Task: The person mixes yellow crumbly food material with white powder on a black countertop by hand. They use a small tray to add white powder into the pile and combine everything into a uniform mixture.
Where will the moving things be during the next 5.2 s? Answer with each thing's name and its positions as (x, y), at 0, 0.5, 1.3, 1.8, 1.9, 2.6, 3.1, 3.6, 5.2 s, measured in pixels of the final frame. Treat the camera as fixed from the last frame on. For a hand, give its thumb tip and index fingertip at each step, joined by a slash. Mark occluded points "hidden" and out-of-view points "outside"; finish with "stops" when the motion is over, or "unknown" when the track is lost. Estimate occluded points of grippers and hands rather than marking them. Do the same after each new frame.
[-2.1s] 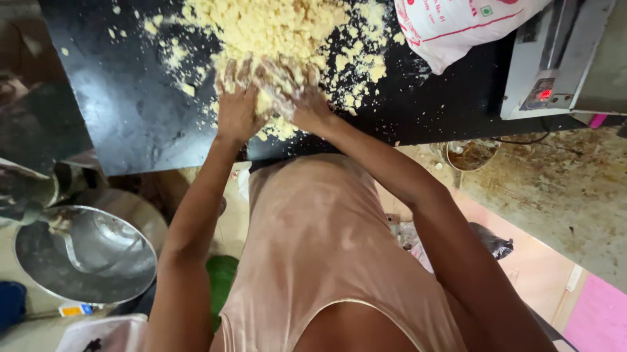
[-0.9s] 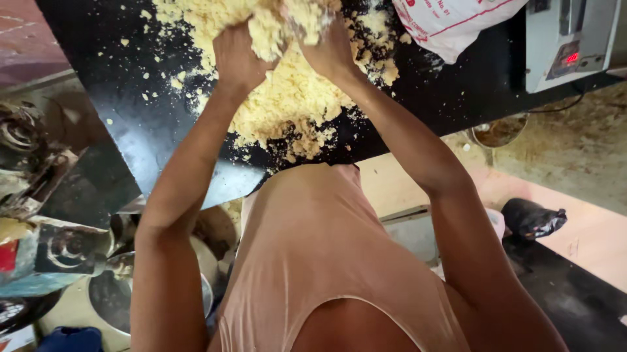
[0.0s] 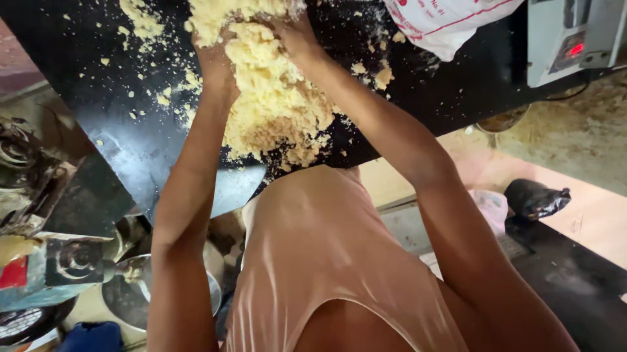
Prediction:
pile of yellow crumbly dough: (266, 73) (269, 81) (263, 54) (275, 85) (277, 93) (270, 79) (248, 22) (256, 20) (271, 87)
left hand: (231, 32)/(205, 14) (234, 57)/(203, 19) (240, 33)/(208, 21) (267, 73)/(242, 43) (266, 103)/(228, 75) (228, 43)/(209, 40) (278, 88)/(262, 42) (235, 49)/(229, 37) (237, 39)/(209, 29)
right hand: (272, 26)/(279, 1) (297, 34)/outside (278, 24)/outside (325, 49)/(331, 2) (333, 86)/(339, 44) (272, 43)/(280, 13) (299, 84)/(296, 68) (305, 42)/(290, 5) (253, 15)/(258, 31)

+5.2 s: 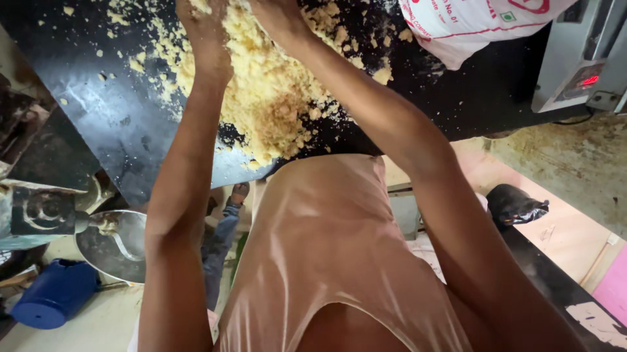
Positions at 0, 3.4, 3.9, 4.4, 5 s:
pile of yellow crumbly dough: (257, 68) hidden (267, 61) (259, 56) (250, 39)

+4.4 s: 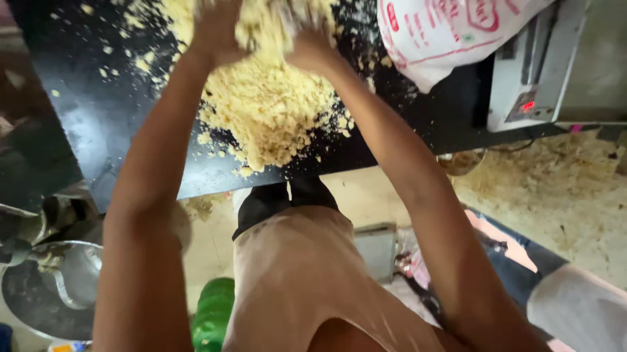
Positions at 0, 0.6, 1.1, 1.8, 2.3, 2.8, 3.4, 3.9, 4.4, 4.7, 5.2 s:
pile of yellow crumbly dough: (263, 68) (256, 53) (257, 63) (265, 70) (269, 77) (261, 42) (259, 22) (263, 19) (255, 2) (260, 12) (268, 31)
right hand: (292, 46)/(288, 16) (291, 26)/(282, 3) (296, 55)/(295, 56) (300, 52)/(298, 32) (304, 69)/(304, 48) (262, 78)/(285, 46) outside (323, 14)/outside (245, 4)/outside outside (293, 2)/outside

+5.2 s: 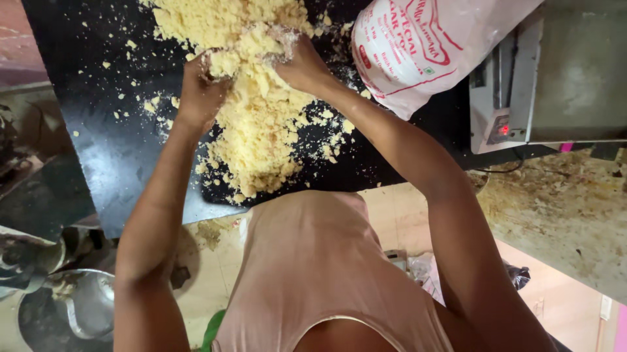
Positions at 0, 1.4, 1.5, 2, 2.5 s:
pile of yellow crumbly dough: (250, 78) (252, 92) (254, 88) (253, 75) (255, 96)
left hand: (229, 80)/(212, 52) (207, 12)/(191, 0) (208, 8)/outside outside (245, 136)/(246, 111)

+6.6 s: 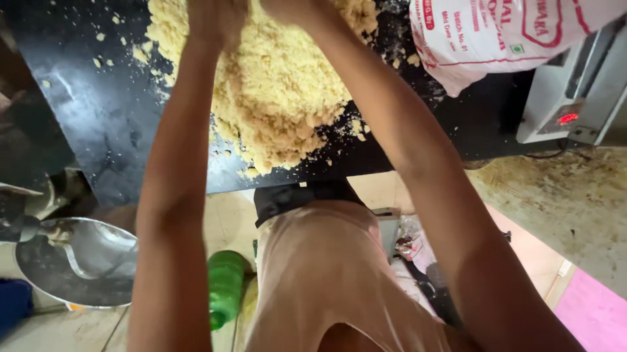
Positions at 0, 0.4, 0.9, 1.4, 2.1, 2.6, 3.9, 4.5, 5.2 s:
pile of yellow crumbly dough: (269, 64) (271, 65) (264, 45) (264, 56) (267, 87) (266, 46) (276, 64) (273, 51) (276, 59)
left hand: outside (267, 57)/(244, 39) (238, 31)/(216, 17) (241, 35)/(233, 5) (267, 174)/(231, 114) (230, 80)/(259, 49) (217, 39)/outside (255, 17)/outside (228, 6)/outside
right hand: (268, 6)/(272, 4) (294, 59)/(286, 31) (309, 59)/(285, 33) (264, 40)/outside (321, 140)/(329, 106) (300, 72)/(301, 33) (331, 43)/(371, 12) (282, 14)/outside (300, 16)/outside

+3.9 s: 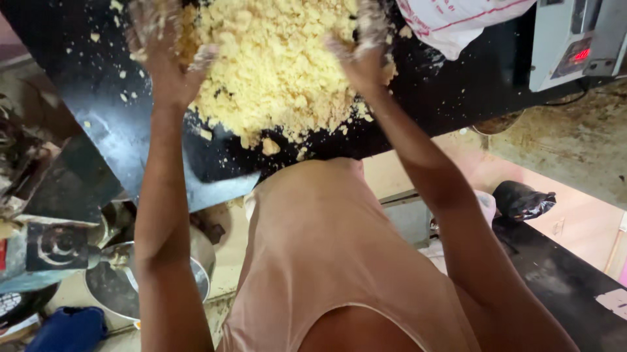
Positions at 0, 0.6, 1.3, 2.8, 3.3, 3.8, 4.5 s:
left hand: (219, 49)/(182, 13) (248, 22)/outside (223, 17)/outside (249, 47)/(229, 19) (251, 96)/(207, 72) (248, 38)/(218, 26) (267, 137)/(237, 114)
right hand: (321, 30)/outside (272, 15)/outside (289, 13)/outside (275, 15)/outside (308, 116)/(308, 101) (279, 26)/outside (286, 147)/(269, 125)

